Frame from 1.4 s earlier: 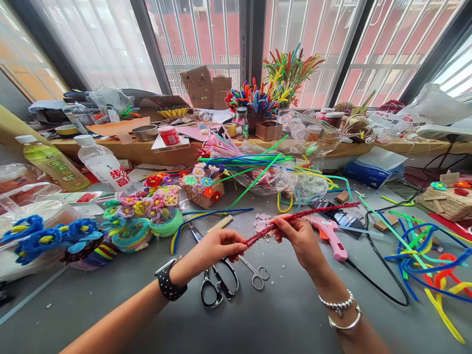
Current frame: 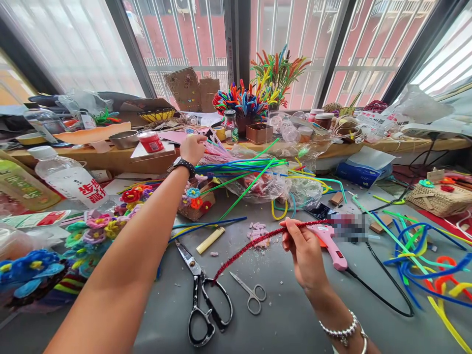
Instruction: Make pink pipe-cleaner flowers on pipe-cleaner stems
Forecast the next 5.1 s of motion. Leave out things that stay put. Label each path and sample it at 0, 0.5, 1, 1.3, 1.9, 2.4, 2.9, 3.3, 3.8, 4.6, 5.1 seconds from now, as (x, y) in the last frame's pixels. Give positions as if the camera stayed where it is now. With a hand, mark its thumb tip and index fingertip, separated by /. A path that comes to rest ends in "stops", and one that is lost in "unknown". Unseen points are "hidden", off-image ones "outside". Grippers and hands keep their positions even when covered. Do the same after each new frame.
dark red pipe cleaners: (279, 231) (278, 233) (278, 231) (273, 232) (275, 241) (287, 234) (284, 220) (282, 225) (273, 279) (267, 285) (258, 264)
pale pink pipe cleaner: hidden (208, 140) (192, 83) (178, 110) (252, 249) (152, 271) (150, 279) (148, 287) (203, 305) (235, 320) (244, 304)
left hand: (200, 144)/(205, 139) (190, 137)/(197, 123) (153, 49)/(133, 6) (177, 91)/(152, 60) (274, 265)/(262, 264) (218, 225)/(212, 227) (214, 210)/(212, 211) (191, 190)/(186, 187) (259, 232)/(259, 230) (258, 234)/(257, 242) (226, 212)/(227, 216)
right hand: (288, 222)/(282, 226) (287, 222)/(281, 226) (288, 223)/(281, 225) (287, 225)/(279, 226) (282, 234)/(276, 242) (303, 217)/(295, 225) (297, 217)/(293, 219) (292, 221)/(291, 222) (266, 251)/(262, 258) (240, 301)/(234, 298) (235, 292)/(244, 298)

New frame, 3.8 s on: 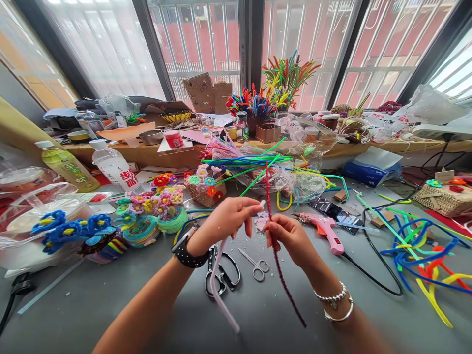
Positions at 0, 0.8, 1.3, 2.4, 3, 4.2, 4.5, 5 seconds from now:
dark red pipe cleaners: (274, 246) (269, 249) (262, 229) (200, 215) stops
pale pink pipe cleaner: (219, 258) (243, 267) (250, 254) (269, 240) (250, 223) (270, 231) (262, 224) (260, 223)
left hand: (264, 208)/(264, 210) (262, 209)/(261, 216) (239, 189)/(239, 192) (253, 212)/(254, 215) (247, 211)/(248, 217) (256, 219)/(259, 229) (254, 219)/(253, 220) (249, 215)/(247, 213)
right hand: (269, 224)/(265, 231) (246, 258)/(242, 258) (243, 255)/(249, 262) (261, 226)/(263, 240) (261, 232)/(256, 225) (289, 203)/(277, 211) (272, 215)/(270, 223) (271, 218)/(270, 227)

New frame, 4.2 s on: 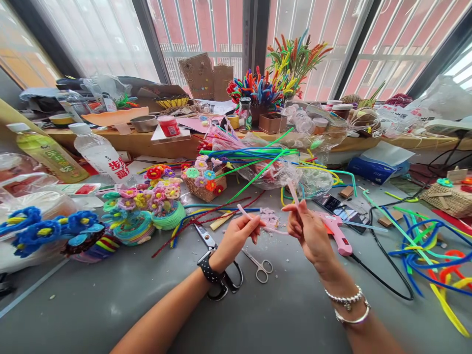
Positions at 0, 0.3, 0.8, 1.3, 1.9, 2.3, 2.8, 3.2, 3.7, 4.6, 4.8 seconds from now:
pale pink pipe cleaner: (277, 231) (268, 223) (265, 222) (264, 222) (258, 220) (260, 217) (253, 219) (245, 215) stops
left hand: (261, 218)/(264, 228) (259, 218)/(258, 219) (254, 214)/(251, 210) (251, 213)/(250, 214) (248, 211)/(246, 212) (256, 217)/(254, 204) (257, 216)/(261, 223) (244, 208)/(248, 211) (233, 202)/(239, 205) (234, 204)/(241, 206) (236, 204)/(243, 210)
right hand: (299, 202)/(284, 210) (279, 213)/(276, 222) (277, 216)/(275, 226) (277, 217)/(278, 229) (265, 226)/(270, 242) (266, 225)/(273, 243) (259, 227)/(259, 241) (260, 232)/(257, 241) (254, 238)/(255, 225) (265, 229)/(262, 229) (265, 227)/(263, 227)

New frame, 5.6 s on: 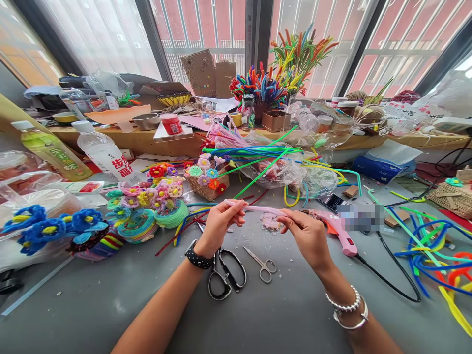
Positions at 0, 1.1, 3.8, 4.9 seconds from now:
pale pink pipe cleaner: (262, 209) (283, 223) (246, 203) (254, 206)
left hand: (243, 203)/(245, 205) (270, 239)/(265, 246) (252, 207)/(251, 216) (259, 212)/(259, 224)
right hand: (282, 217)/(276, 213) (315, 201)/(307, 204) (366, 169)/(366, 167) unknown

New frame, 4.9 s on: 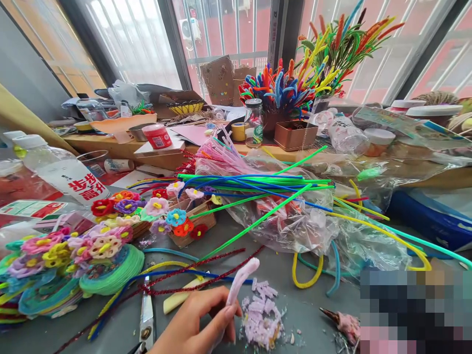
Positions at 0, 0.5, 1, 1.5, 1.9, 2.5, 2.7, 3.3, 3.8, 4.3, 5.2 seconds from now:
pale pink pipe cleaner: (236, 287) (236, 281) (189, 295) (156, 260) (169, 281) (146, 269) (122, 259) (120, 257) (141, 273) (195, 333) (184, 275)
blue plastic tissue pack: hidden hidden hidden outside outside outside (146, 335) (151, 331) outside outside outside
left hand: (238, 312)/(237, 333) (237, 294)/(237, 310) (214, 353)/(198, 330) (196, 312)/(174, 304) (195, 323)/(174, 330) (178, 301)/(160, 314) (163, 286)/(146, 297) (164, 284)/(145, 296) (173, 294)/(158, 309) outside (169, 296)/(160, 301)

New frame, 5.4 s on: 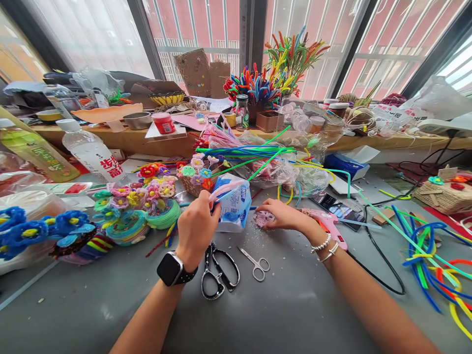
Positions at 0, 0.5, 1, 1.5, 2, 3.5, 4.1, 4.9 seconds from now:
blue plastic tissue pack: (232, 203) (238, 209) (239, 209) (241, 214) (239, 213) (232, 207) stops
clump of pink scraps: (264, 217) (261, 219) (271, 210) (238, 201) hidden hidden hidden hidden
left hand: (217, 204)/(213, 205) (225, 207)/(220, 208) (225, 208)/(221, 209) (227, 210)/(222, 209) (226, 208)/(222, 209) (216, 204)/(211, 205) stops
right hand: (265, 229)/(256, 213) (269, 220)/(263, 220) (277, 208)/(273, 209) (241, 202)/(238, 199) (239, 209)/(237, 206) (280, 217)/(275, 216) (271, 219)/(264, 218) (269, 228)/(262, 221)

